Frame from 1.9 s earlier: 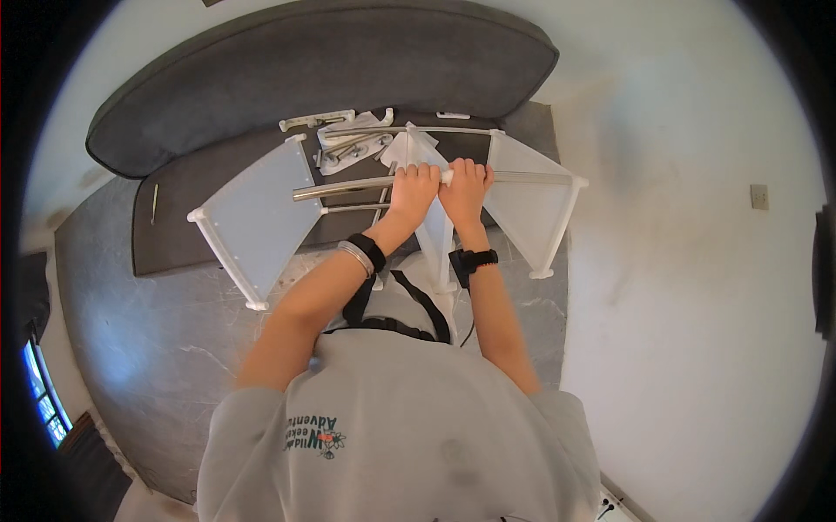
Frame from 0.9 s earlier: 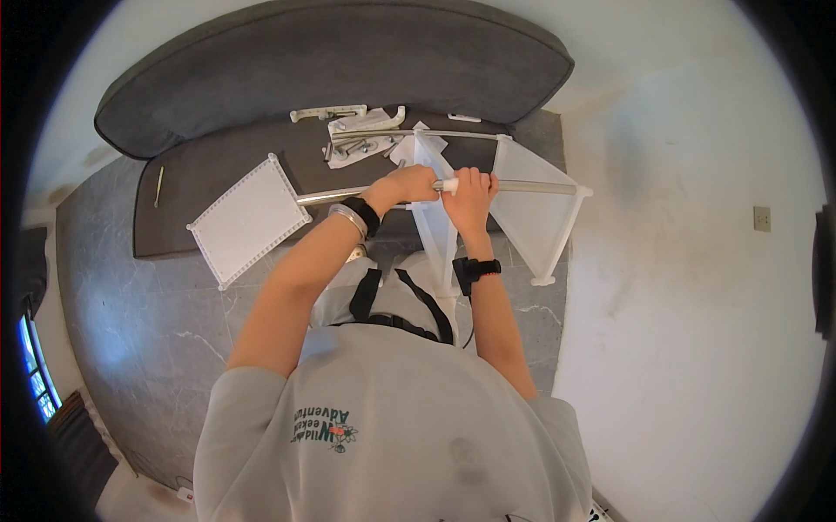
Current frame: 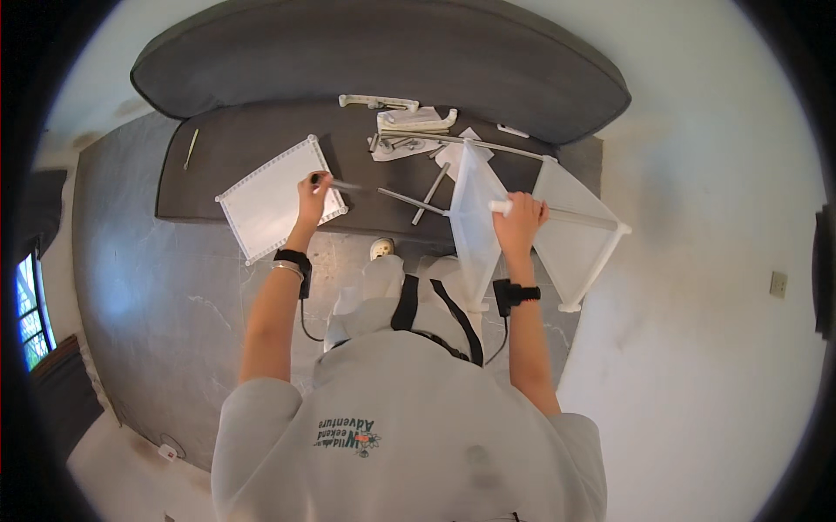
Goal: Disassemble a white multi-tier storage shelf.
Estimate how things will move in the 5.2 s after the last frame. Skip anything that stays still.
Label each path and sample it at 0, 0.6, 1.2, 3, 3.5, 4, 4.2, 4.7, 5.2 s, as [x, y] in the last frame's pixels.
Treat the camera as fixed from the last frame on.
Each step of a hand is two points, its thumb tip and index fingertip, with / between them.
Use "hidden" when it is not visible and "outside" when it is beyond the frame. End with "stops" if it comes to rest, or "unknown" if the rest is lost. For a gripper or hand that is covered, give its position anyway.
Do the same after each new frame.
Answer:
white shelf frame with two trays: [522, 222] [508, 193] [516, 204] [537, 259] [564, 239] [519, 244] [517, 246] [516, 246] [527, 251]
metal tube: [337, 184] [391, 180] [392, 153] stops
metal tube: [410, 201] [405, 183] [408, 186] hidden [456, 221] [453, 198] [485, 205] hidden hidden
metal tube: [421, 134] [411, 121] [417, 119] [534, 102] [556, 69] [543, 124] [568, 135] [583, 162] [533, 139]
metal tube: [508, 149] [490, 127] [499, 130] hidden [614, 157] [577, 192] [582, 202] stops
left hand: [331, 180]/[324, 173] [373, 173]/[369, 178] [451, 273]/[455, 266] [473, 285]/[455, 258] [455, 239]/[447, 215] [429, 206]/[430, 185] [473, 185]/[482, 158] [562, 150]/[581, 139] [532, 142]/[535, 136]
right hand: [501, 208]/[509, 199] [507, 220]/[514, 203] [500, 192]/[508, 175] [599, 286]/[604, 286] [570, 294]/[583, 294] [514, 309]/[525, 310] [514, 311]/[524, 312] [499, 320]/[517, 314] [497, 324]/[503, 324]

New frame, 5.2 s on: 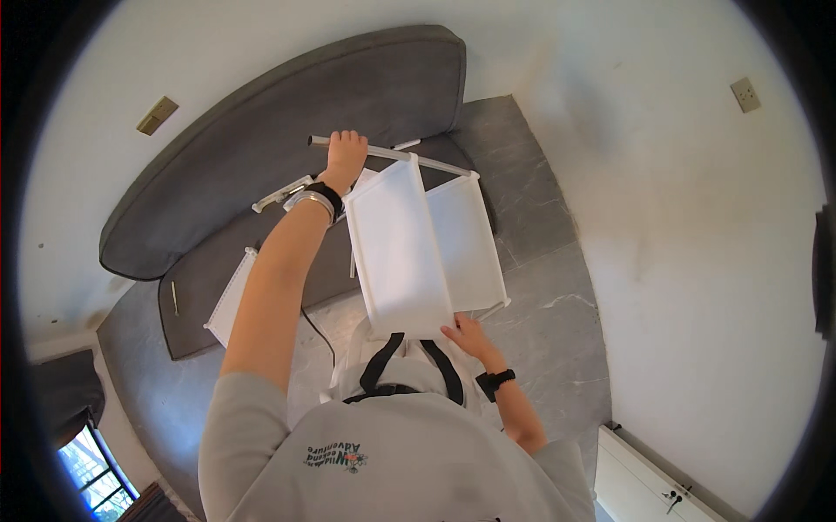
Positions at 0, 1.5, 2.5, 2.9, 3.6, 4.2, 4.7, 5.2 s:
white shelf frame with two trays: [421, 245] [421, 204] [423, 189] stops
metal tube: [358, 147] [334, 208] [312, 236] [318, 238] [319, 243] [328, 244] stops
metal tube: [444, 167] [472, 167] [454, 183] [458, 178] [463, 180] stops
left hand: [359, 151]/[358, 144] [342, 214]/[323, 209] [360, 225]/[359, 217] [377, 210]/[375, 210] [381, 220]/[375, 219] [389, 215]/[387, 215] [386, 219]/[383, 219] [381, 220]/[379, 220]
right hand: [441, 329]/[456, 326] [405, 244]/[418, 230] [399, 188]/[411, 198] [404, 185]/[415, 195] [409, 185]/[420, 197] stops

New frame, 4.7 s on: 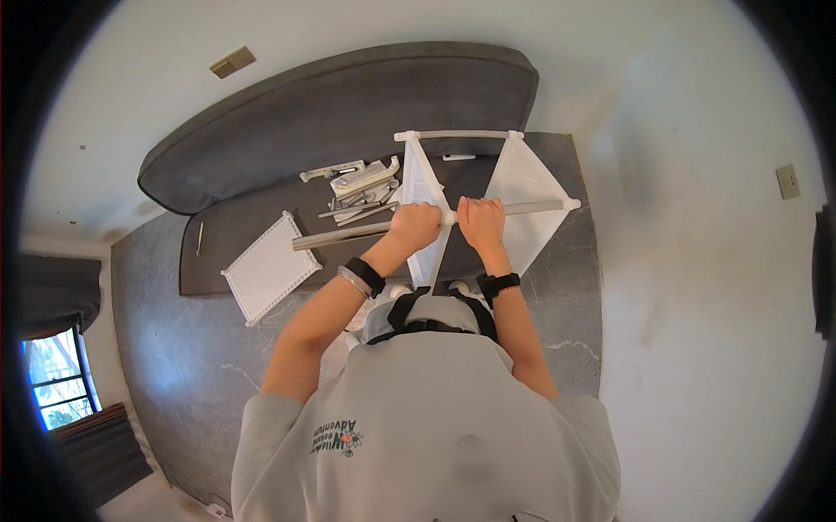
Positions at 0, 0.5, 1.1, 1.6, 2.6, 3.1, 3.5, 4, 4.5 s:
white shelf frame with two trays: [474, 202] [472, 204] [473, 204] [472, 202] [469, 204] [463, 201] [449, 192] [450, 188] [451, 183]
metal tube: [366, 231] [366, 232] [364, 230] [360, 234] [354, 234] [361, 220] [342, 194] [355, 212] [359, 229]
left hand: [431, 222]/[428, 221] [426, 222]/[424, 222] [423, 228]/[420, 223] [421, 224]/[418, 224] [421, 234]/[411, 228] [370, 226]/[363, 222] [303, 214]/[313, 214] [336, 223]/[342, 228] [410, 252]/[410, 229]

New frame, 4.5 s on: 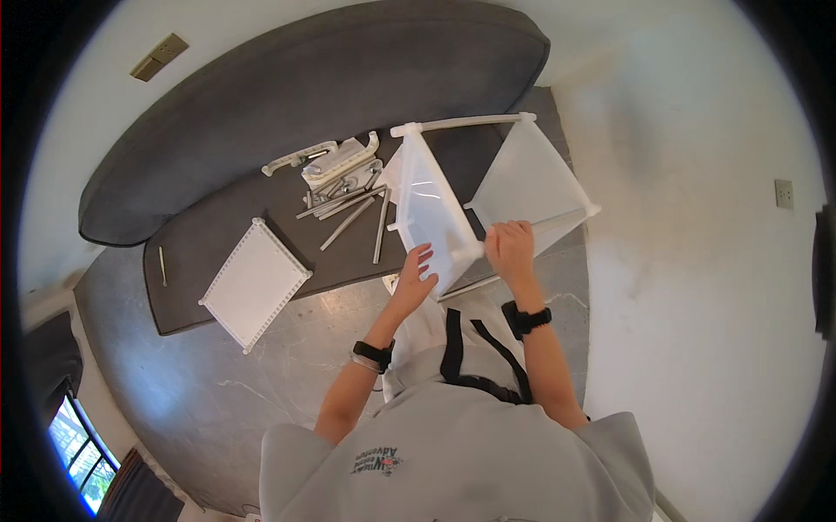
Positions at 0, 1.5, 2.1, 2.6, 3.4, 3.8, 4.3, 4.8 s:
white shelf frame with two trays: [483, 198] [533, 224] [539, 229] [532, 221] [529, 223] [514, 233] [476, 235] [475, 223]
metal tube: [539, 230] [538, 251] [549, 256] [542, 241] [522, 266] [500, 286] [473, 291] [467, 280]
left hand: [434, 273]/[429, 245] [498, 211]/[480, 209] [508, 207]/[486, 203] [504, 192]/[487, 188] [486, 213]/[464, 204] [463, 243]/[437, 245] [412, 274]/[391, 274] [529, 283]/[525, 265]
right hand: [491, 230]/[493, 236] [477, 254]/[476, 236] [488, 258]/[490, 248] [496, 234]/[492, 218] [564, 238]/[574, 231] [551, 252]/[565, 237] [533, 253]/[542, 236] [535, 251]/[535, 253]

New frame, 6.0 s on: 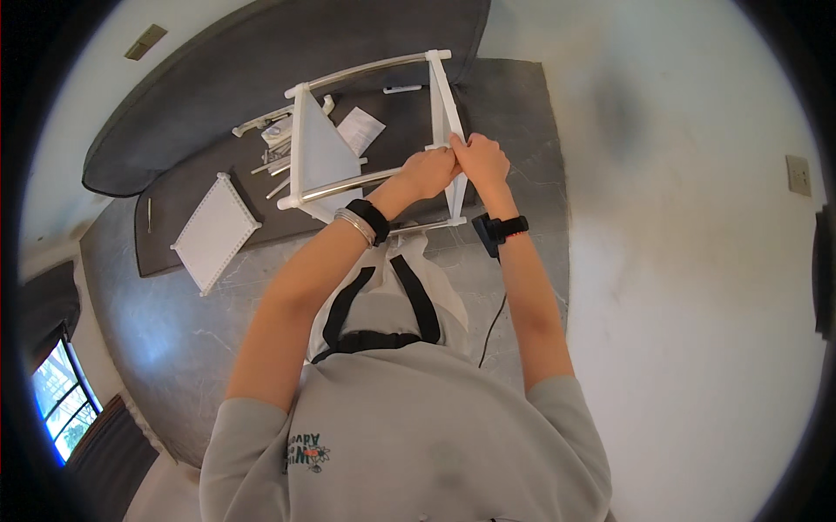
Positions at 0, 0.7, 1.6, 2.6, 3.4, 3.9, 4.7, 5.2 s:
metal tube: [375, 176] [369, 156] [367, 157] [383, 171] [381, 166] [380, 170] [385, 164] [378, 176]
left hand: [461, 166]/[446, 162] [451, 150]/[440, 141] [452, 153]/[433, 139] [444, 158]/[438, 158] [444, 155]/[437, 157] [445, 159]/[440, 158] [322, 159]/[308, 149] [307, 161]/[297, 173]
right hand: [452, 136]/[467, 150] [468, 109]/[467, 118] [465, 106]/[470, 115] [455, 116]/[459, 98] [457, 114]/[461, 98] [456, 116]/[462, 98] [452, 105]/[464, 92] [330, 200]/[333, 182]

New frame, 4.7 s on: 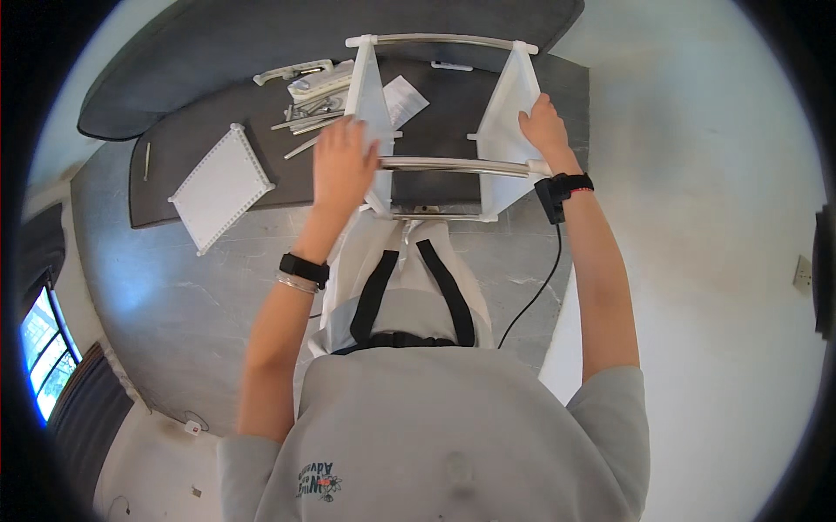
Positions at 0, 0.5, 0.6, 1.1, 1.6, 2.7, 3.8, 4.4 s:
white shelf frame with two trays: [441, 128] [444, 134] [444, 136] [445, 144] [443, 138] [426, 140] [434, 174] [449, 181]
metal tube: [451, 164] [440, 176] [438, 181] [436, 199] [436, 195] [485, 214] [304, 106] [307, 163]
left hand: [386, 147]/[370, 131] [359, 141]/[341, 149] [359, 138]/[340, 147] [356, 139]/[340, 142] [356, 134]/[341, 137] [334, 135]/[320, 137] [313, 168]/[294, 160] [309, 157]/[314, 158]
right hand: [527, 114]/[542, 104] [381, 191]/[387, 171] [378, 194]/[388, 181] [381, 206]/[387, 200] [388, 192]/[390, 191] [437, 212]/[441, 209] [500, 191]/[522, 171] [521, 218]/[535, 212]

